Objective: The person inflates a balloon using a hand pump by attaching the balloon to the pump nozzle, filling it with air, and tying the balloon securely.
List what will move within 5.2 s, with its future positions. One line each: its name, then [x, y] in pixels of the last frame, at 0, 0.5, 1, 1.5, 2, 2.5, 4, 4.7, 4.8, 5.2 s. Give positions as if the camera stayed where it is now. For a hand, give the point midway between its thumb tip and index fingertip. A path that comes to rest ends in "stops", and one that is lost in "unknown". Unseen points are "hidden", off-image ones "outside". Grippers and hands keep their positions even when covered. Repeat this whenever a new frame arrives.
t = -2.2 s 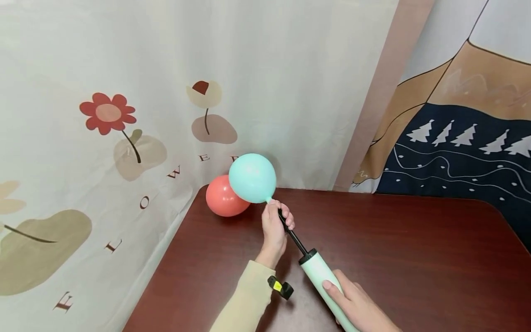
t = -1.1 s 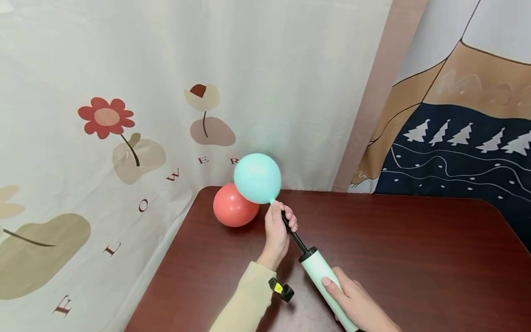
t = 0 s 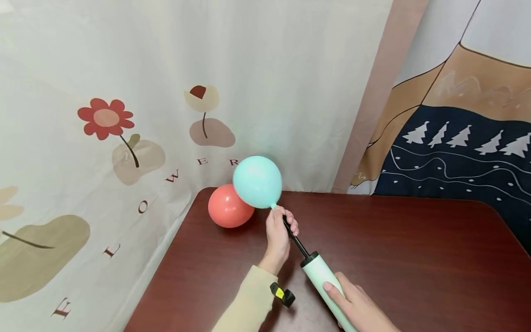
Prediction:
light blue balloon: [257, 182] [270, 185] [254, 184] [266, 195] [252, 183] [270, 190] [282, 193] [291, 200] [291, 202] [307, 203]
mint green hand pump: [323, 279] [317, 275] [325, 285] [314, 272] [318, 285] [310, 272] [417, 255] [417, 257] [417, 258] [399, 280]
left hand: [277, 212] [281, 216] [271, 208] [283, 220] [265, 207] [284, 218] [279, 229] [288, 237] [289, 237] [300, 242]
right hand: [319, 286] [316, 281] [326, 295] [314, 278] [320, 294] [312, 274] [419, 264] [425, 266] [419, 262] [342, 250]

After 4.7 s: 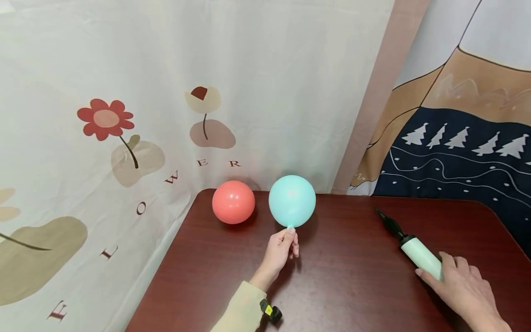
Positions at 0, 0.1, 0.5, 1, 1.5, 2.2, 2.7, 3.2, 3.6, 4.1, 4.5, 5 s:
light blue balloon: [292, 201] [292, 203] [308, 204] [325, 209] [323, 209] [330, 197] [324, 197] [312, 201] [307, 218] [296, 223] [288, 232] [292, 245]
mint green hand pump: [421, 256] [421, 257] [412, 279] stops
left hand: [289, 238] [290, 238] [301, 243] [311, 251] [314, 257] [312, 265] [312, 267] [318, 271] [317, 263] [323, 253] [315, 253] [314, 256]
right hand: [425, 266] [419, 262] [344, 251] [311, 247] [307, 247] [322, 232] [321, 234] [315, 236] [314, 248] [313, 255] [314, 256] [318, 256]

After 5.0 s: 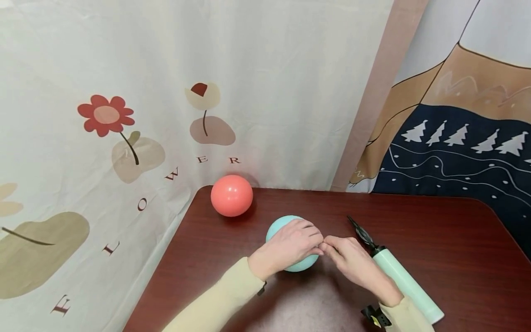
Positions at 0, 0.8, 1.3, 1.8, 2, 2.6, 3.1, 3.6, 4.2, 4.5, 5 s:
light blue balloon: [291, 242] [285, 232] [273, 224] [277, 239] [286, 272] [316, 299] [313, 274] [311, 273] [293, 240] [295, 235] [302, 241]
left hand: [313, 252] [313, 244] [294, 231] [295, 234] [312, 251] [325, 250] [305, 218] [306, 220] [317, 238] stops
right hand: [317, 253] [317, 245] [333, 242] [365, 229] [366, 216] [329, 216] [318, 238] [323, 250] [320, 250] [318, 256] [318, 250]

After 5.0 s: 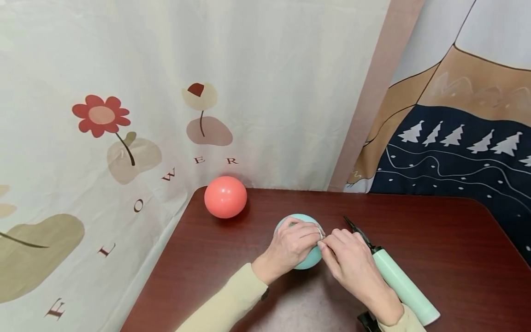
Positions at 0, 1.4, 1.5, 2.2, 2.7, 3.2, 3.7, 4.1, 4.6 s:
light blue balloon: [300, 242] [301, 293] [301, 292] [303, 292] [305, 293] [310, 293] [321, 279] [318, 282] [302, 289]
left hand: [314, 240] [312, 257] [312, 257] [311, 259] [311, 263] [314, 257] [312, 241] [311, 244] [308, 252]
right hand: [316, 251] [311, 252] [312, 252] [317, 257] [325, 266] [324, 247] [327, 235] [327, 232] [311, 236]

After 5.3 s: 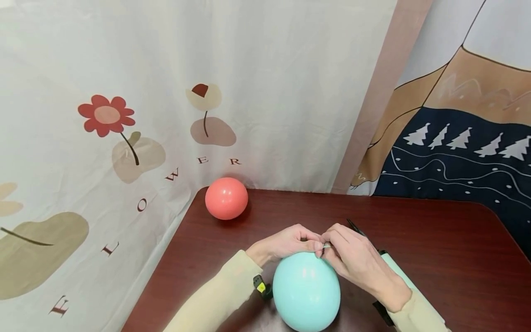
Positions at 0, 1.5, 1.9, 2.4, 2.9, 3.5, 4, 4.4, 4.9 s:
light blue balloon: [306, 291] [310, 265] [306, 283] [316, 279] [323, 267] [321, 263] [318, 257] [322, 243] [309, 241]
left hand: [315, 255] [316, 245] [312, 257] [320, 242] [311, 227] [312, 226] [301, 218] [293, 231] [295, 244]
right hand: [315, 246] [323, 238] [323, 243] [325, 237] [325, 229] [316, 232] [318, 242] [327, 232] [316, 230]

